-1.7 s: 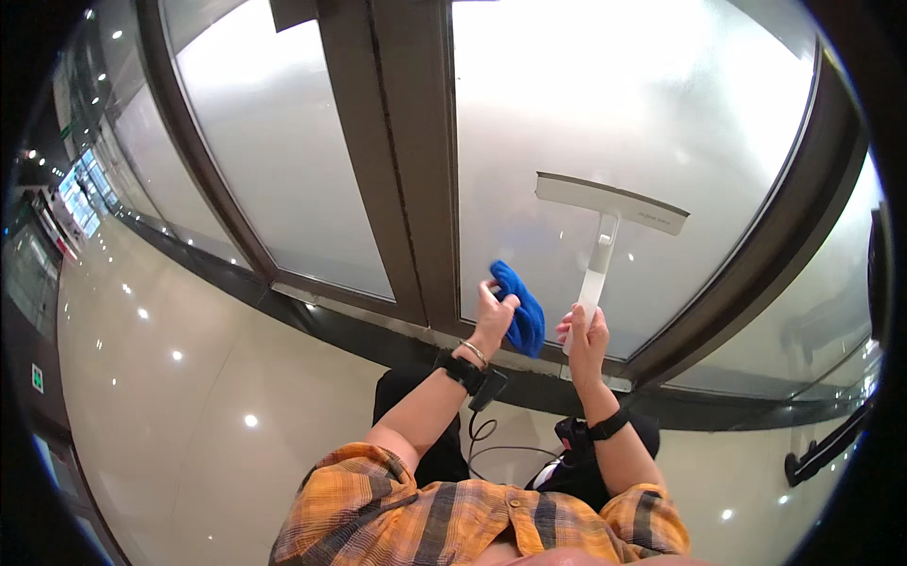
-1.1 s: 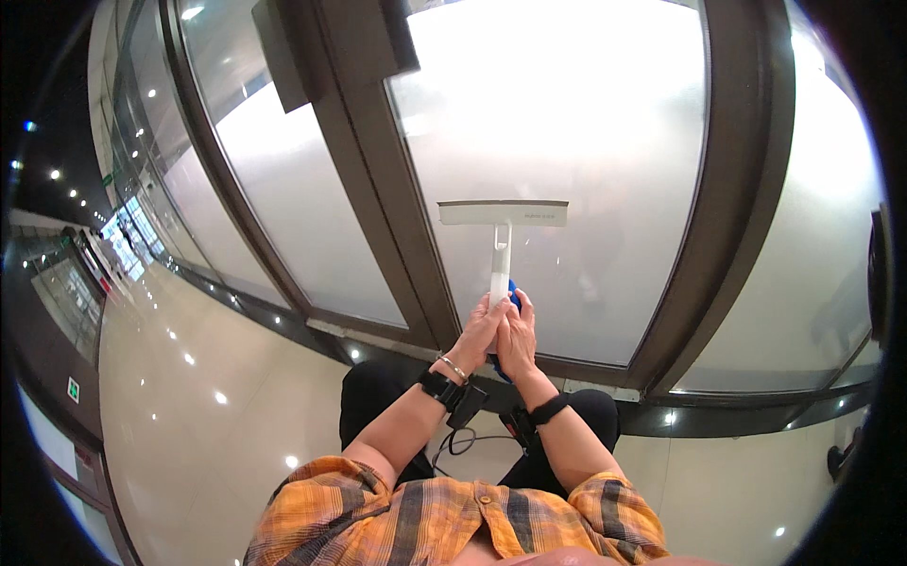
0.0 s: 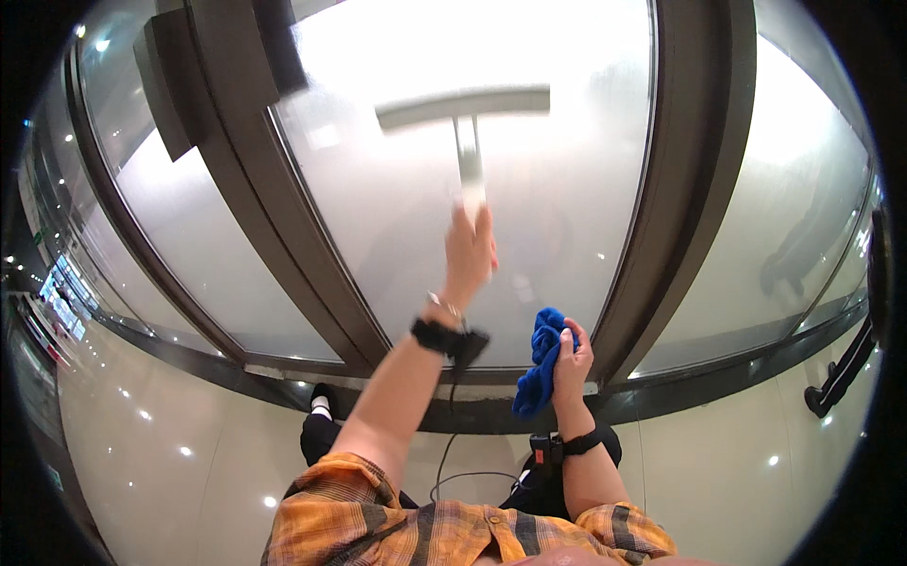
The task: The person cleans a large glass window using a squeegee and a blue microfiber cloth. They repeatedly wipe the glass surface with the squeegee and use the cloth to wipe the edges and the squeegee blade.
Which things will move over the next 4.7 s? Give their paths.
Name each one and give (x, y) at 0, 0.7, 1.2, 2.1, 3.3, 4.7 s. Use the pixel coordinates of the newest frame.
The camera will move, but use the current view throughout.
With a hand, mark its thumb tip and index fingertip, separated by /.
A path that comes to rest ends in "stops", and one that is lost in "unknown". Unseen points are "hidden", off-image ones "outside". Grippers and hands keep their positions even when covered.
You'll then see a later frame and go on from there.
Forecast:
white squeegee: (468, 149) (502, 11) (523, 54) (488, 152) (439, 247) (373, 155)
left hand: (488, 206)/(482, 215) (527, 62)/(521, 89) (547, 107)/(538, 133) (500, 209)/(488, 217) (446, 295)/(438, 297) (394, 201)/(396, 214)
right hand: (565, 330)/(562, 322) (577, 329)/(574, 319) (584, 332)/(580, 321) (591, 330)/(587, 319) (587, 330)/(577, 318) (568, 322)/(555, 317)

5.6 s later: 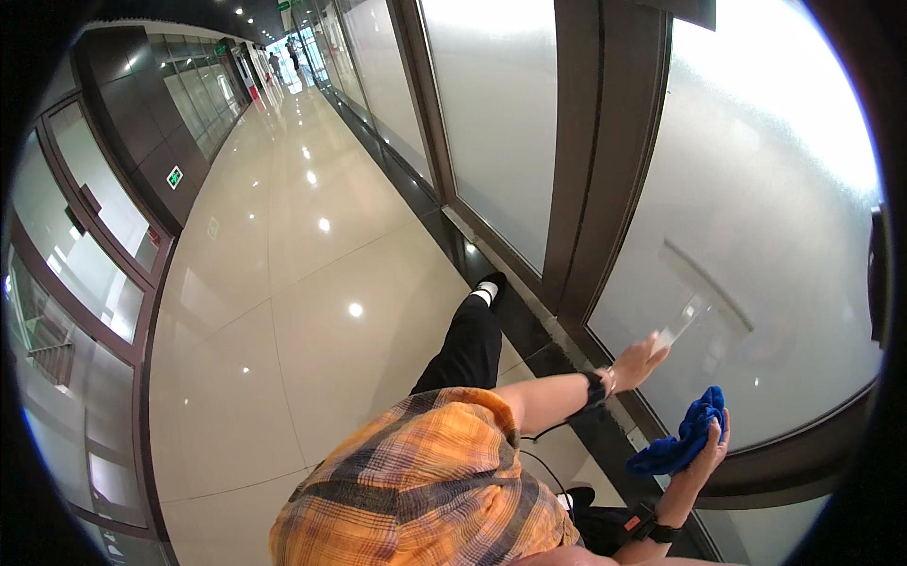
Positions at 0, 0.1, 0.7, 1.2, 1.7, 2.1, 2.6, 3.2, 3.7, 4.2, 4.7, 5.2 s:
white squeegee: (690, 308) (685, 324) (674, 326) (769, 136) (778, 226) (837, 202) hidden (711, 331) (802, 351) (659, 306) (682, 414) (617, 329)
blue microfiber cloth: (686, 436) (687, 436) (688, 439) (688, 436) (686, 437) (688, 439) (687, 436) (701, 438) (707, 443) (714, 455) (709, 453) (707, 436)
left hand: (665, 348)/(657, 335) (658, 362)/(649, 351) (655, 362)/(647, 365) (765, 190)/(747, 220) (759, 283)/(741, 297) (819, 261)/(800, 264) unknown
right hand: (717, 417)/(724, 404) (717, 420)/(723, 407) (716, 425)/(726, 415) (715, 425)/(725, 414) (713, 424)/(724, 416) (717, 427)/(727, 422) (716, 425)/(726, 419) (729, 437)/(737, 437) (739, 443)/(743, 444) (746, 460)/(748, 462) (743, 452)/(745, 453) (741, 430)/(745, 430)

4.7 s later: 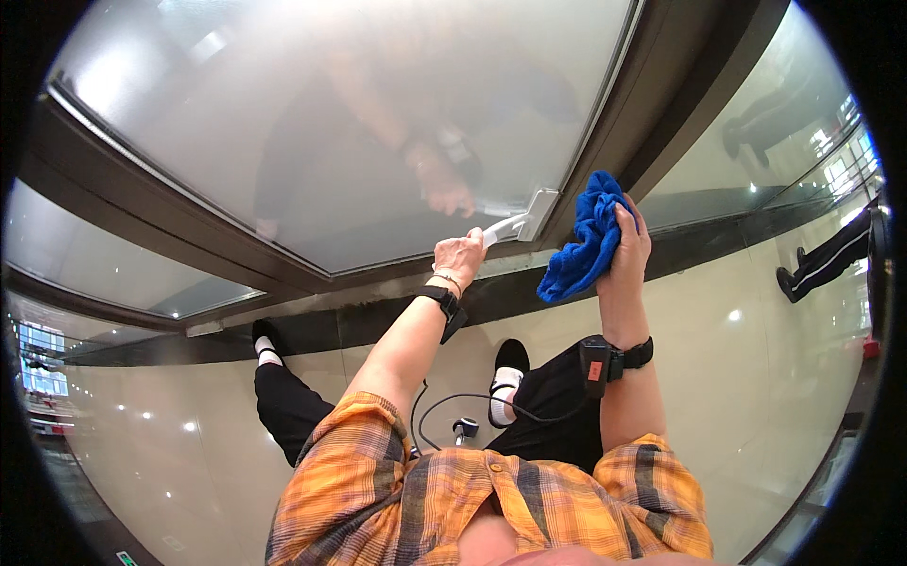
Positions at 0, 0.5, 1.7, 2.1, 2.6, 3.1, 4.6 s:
white squeegee: (516, 221) (379, 250) (343, 143) hidden (290, 137) (291, 149) (431, 206)
blue microfiber cloth: (588, 238) (568, 236) (541, 235) (542, 233) (546, 235) (552, 235) (503, 260)
left hand: (481, 244)/(470, 241) (353, 283)/(333, 283) (362, 200)/(375, 221) unknown
right hand: (621, 203)/(620, 192) (596, 195)/(595, 182) (557, 186)/(557, 167) (555, 190)/(554, 169) (558, 192)/(557, 170) (570, 192)/(567, 169) (502, 217)/(494, 200)

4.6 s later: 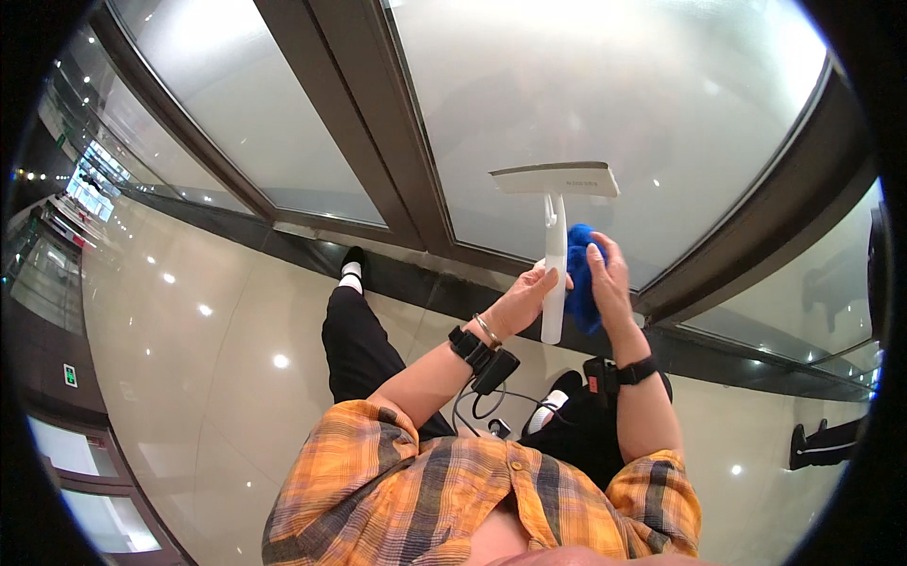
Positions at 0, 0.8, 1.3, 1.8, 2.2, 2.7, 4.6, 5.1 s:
white squeegee: (554, 215) (528, 201) (479, 238) (550, 257) (672, 273) (567, 129) hidden (609, 170)
blue microfiber cloth: (580, 276) (507, 278) (395, 203) (405, 197) (436, 202) (445, 199) stops
left hand: (550, 264)/(569, 279) (497, 237)/(508, 252) (369, 175)/(381, 173) (385, 173)/(399, 171) (418, 174)/(435, 171) (428, 178)/(443, 180) stops
right hand: (592, 245)/(591, 235) (550, 286)/(562, 244) (506, 284)/(514, 268) (582, 291)/(589, 277) (694, 316)/(707, 307) (601, 212)/(626, 201) outside/(667, 0) (595, 209)/(580, 229)

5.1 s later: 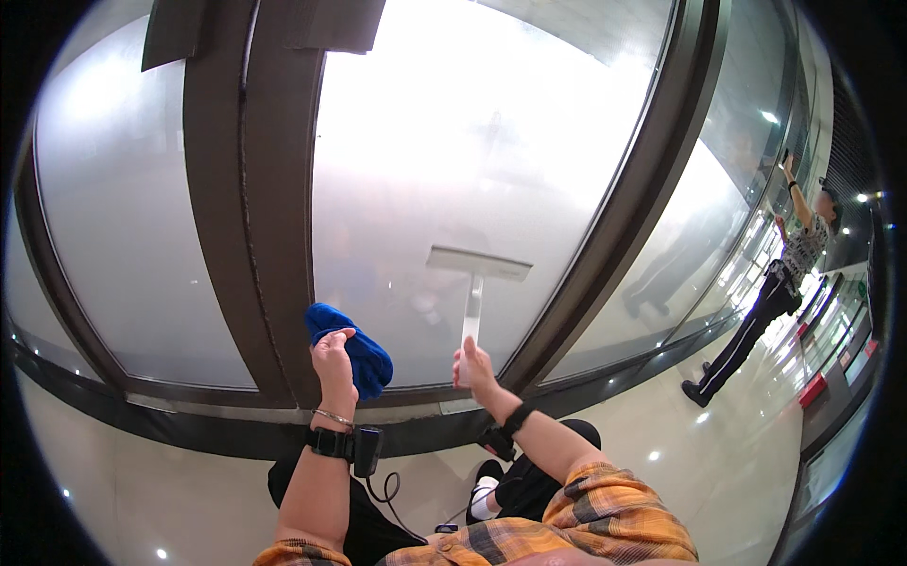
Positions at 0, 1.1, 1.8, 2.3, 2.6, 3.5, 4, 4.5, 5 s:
white squeegee: (475, 290) (573, 149) (522, 225) (474, 186) (435, 237) (408, 263) (420, 265) (431, 208) (417, 340)
blue microfiber cloth: (359, 351) (359, 350) (358, 352) (355, 350) (352, 348) (347, 348) (328, 348) (315, 354) (307, 352)
left hand: (337, 333)/(351, 331) (339, 333)/(353, 332) (337, 333)/(353, 333) (335, 331)/(350, 331) (335, 333)/(350, 332) (327, 332)/(340, 329) (304, 335)/(302, 324) (292, 341)/(290, 329) (285, 342)/(285, 330)
right hand: (474, 323)/(462, 342) (560, 202)/(541, 218) (514, 274)/(500, 290) (456, 250)/(450, 263) (442, 295)/(441, 311) (414, 310)/(417, 324) (408, 322)/(410, 333) (416, 278)/(416, 291) (419, 381)/(424, 387)

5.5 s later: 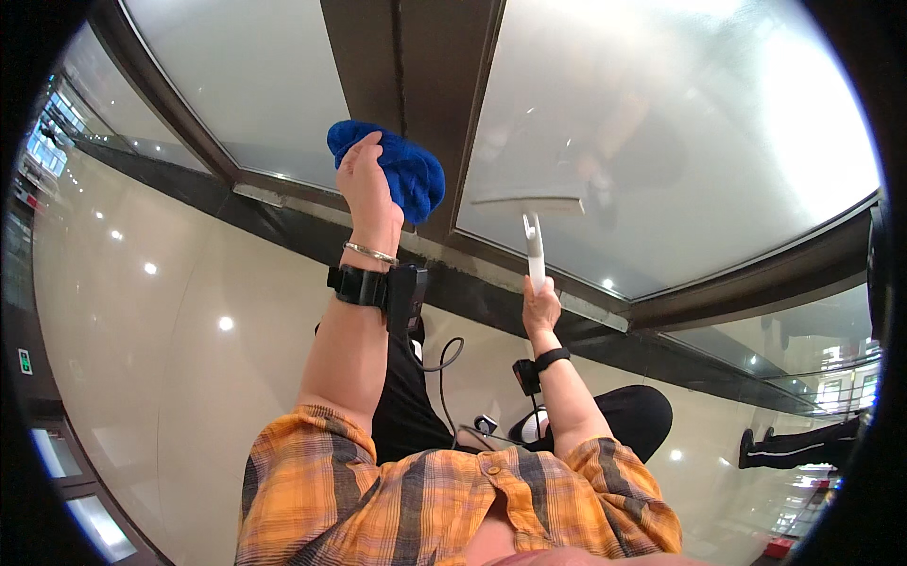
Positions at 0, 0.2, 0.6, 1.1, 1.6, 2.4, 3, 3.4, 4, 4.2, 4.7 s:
white squeegee: (531, 229) (542, 221) (532, 240) (497, 232) (610, 273) (815, 248) hidden hidden (772, 178) hidden (675, 176)
blue microfiber cloth: (398, 170) (400, 168) (406, 170) (416, 172) (432, 172) (431, 174) (437, 176) (442, 174) stops
left hand: (374, 144)/(379, 130) (375, 144)/(382, 132) (382, 145)/(388, 131) (390, 144)/(398, 132) (408, 143)/(416, 130) (407, 143)/(418, 131) (413, 144)/(427, 134) (417, 146)/(432, 136) (427, 146)/(443, 136) stops
right hand: (527, 274)/(541, 281) (536, 265)/(547, 269) (535, 279)/(549, 284) (514, 276)/(529, 279) (635, 314)/(650, 316) (823, 318)/(831, 333) unknown

